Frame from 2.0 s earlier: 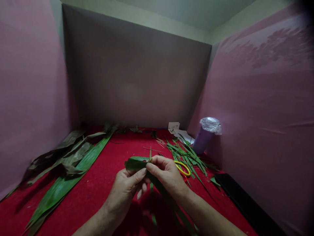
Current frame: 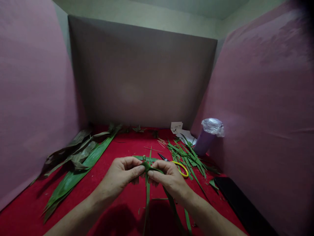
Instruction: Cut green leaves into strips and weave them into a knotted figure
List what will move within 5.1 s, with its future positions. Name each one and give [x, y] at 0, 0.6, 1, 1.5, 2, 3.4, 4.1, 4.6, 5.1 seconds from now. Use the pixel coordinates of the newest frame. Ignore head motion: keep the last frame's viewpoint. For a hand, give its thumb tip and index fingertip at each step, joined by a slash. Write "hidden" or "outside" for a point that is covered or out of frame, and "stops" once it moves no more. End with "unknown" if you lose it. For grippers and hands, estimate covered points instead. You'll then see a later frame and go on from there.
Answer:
partly woven green leaf figure: [147, 167] [150, 169] [148, 173] [148, 174] [148, 172] [146, 172] [147, 173] [148, 175] [149, 175]
left hand: [146, 168]/[145, 170] [149, 169]/[148, 173] [148, 174]/[146, 180] [149, 178]/[150, 173] [146, 172]/[147, 174] [147, 171]/[145, 174] [146, 172]/[145, 177] [148, 177]/[147, 181] [149, 172]/[149, 172]

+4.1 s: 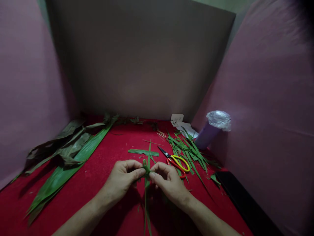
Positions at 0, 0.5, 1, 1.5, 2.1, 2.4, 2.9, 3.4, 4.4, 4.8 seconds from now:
partly woven green leaf figure: [147, 170] [148, 172] [149, 172] [148, 172] [149, 171] [148, 171] [152, 178] [152, 179] [148, 186] [148, 187]
left hand: [147, 170]/[145, 175] [149, 175]/[147, 179] [149, 170]/[149, 169] [148, 171]/[146, 175] [151, 175]/[149, 172] [150, 173]/[146, 175] [155, 180]/[150, 184] [153, 180]/[148, 184] [149, 184]/[145, 187] [149, 185]/[145, 188]
right hand: [149, 173]/[150, 177] [151, 174]/[152, 180] [153, 174]/[154, 179] [152, 174]/[153, 179] [152, 174]/[152, 180] [152, 170]/[152, 178] [150, 168]/[153, 172] [151, 168]/[150, 170] [152, 175]/[148, 179] [154, 175]/[150, 180]

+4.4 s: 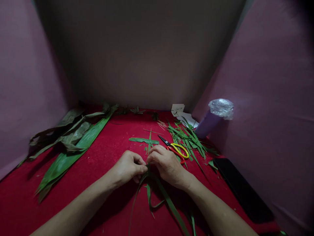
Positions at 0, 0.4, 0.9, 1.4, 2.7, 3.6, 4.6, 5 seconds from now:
partly woven green leaf figure: [149, 170] [148, 171] [149, 169] [148, 168] [149, 163] [147, 158] [145, 162] [145, 161]
left hand: [149, 168]/[146, 171] [149, 169]/[146, 172] [150, 169]/[146, 171] [150, 168]/[145, 171] [149, 161]/[145, 165] [148, 158]/[144, 160] [144, 160]/[140, 162] [146, 159]/[143, 161]
right hand: [152, 161]/[148, 164] [154, 160]/[150, 165] [153, 159]/[148, 159] [150, 160]/[150, 161] [152, 150]/[150, 158] [151, 160]/[149, 160] [154, 169]/[151, 168] [150, 164]/[151, 169]

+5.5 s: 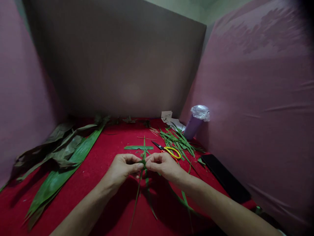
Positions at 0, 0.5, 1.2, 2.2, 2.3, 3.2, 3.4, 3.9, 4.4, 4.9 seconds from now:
partly woven green leaf figure: [144, 164] [144, 164] [143, 166] [146, 172] [147, 171] [147, 168] [148, 169] [147, 167] [146, 167] [145, 169]
left hand: [146, 166]/[143, 166] [144, 164]/[142, 167] [144, 165]/[140, 169] [147, 172]/[143, 175] [147, 173]/[143, 175] [148, 170]/[143, 173] [148, 171]/[143, 174] [148, 172]/[144, 171] [147, 171]/[142, 171] [146, 173]/[143, 174]
right hand: [146, 165]/[149, 169] [147, 162]/[147, 166] [152, 169]/[150, 170] [149, 168]/[149, 169] [150, 169]/[150, 169] [151, 173]/[152, 172] [150, 176]/[153, 175] [150, 174]/[152, 173] [150, 171]/[149, 167] [149, 168]/[148, 169]

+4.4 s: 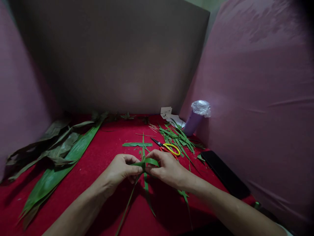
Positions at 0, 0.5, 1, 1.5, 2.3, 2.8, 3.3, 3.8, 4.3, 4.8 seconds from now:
right hand: [149, 169]/[147, 165] [147, 166]/[146, 166] [145, 168]/[143, 167] [147, 166]/[145, 169] [151, 168]/[144, 167] [150, 170]/[144, 168] [150, 171]/[146, 168] [150, 169]/[145, 165] [146, 163]/[145, 165] [147, 168]/[147, 167]

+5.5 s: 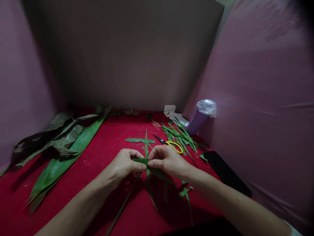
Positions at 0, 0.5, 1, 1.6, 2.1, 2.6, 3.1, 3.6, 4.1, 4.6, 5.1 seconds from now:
left hand: [147, 167]/[144, 164] [148, 167]/[144, 164] [148, 168]/[144, 165] [148, 165]/[144, 164] [148, 166]/[143, 161] [146, 164]/[142, 159] [147, 165]/[144, 161] [145, 164]/[142, 160] [146, 165]/[144, 161] [147, 166]/[144, 162] [147, 158]/[143, 165]
right hand: [149, 164]/[150, 162] [149, 165]/[152, 164] [151, 165]/[152, 165] [149, 165]/[151, 164] [151, 162]/[154, 164] [148, 162]/[152, 163] [148, 164]/[152, 162] [150, 156]/[149, 159] [149, 163]/[150, 164] stops

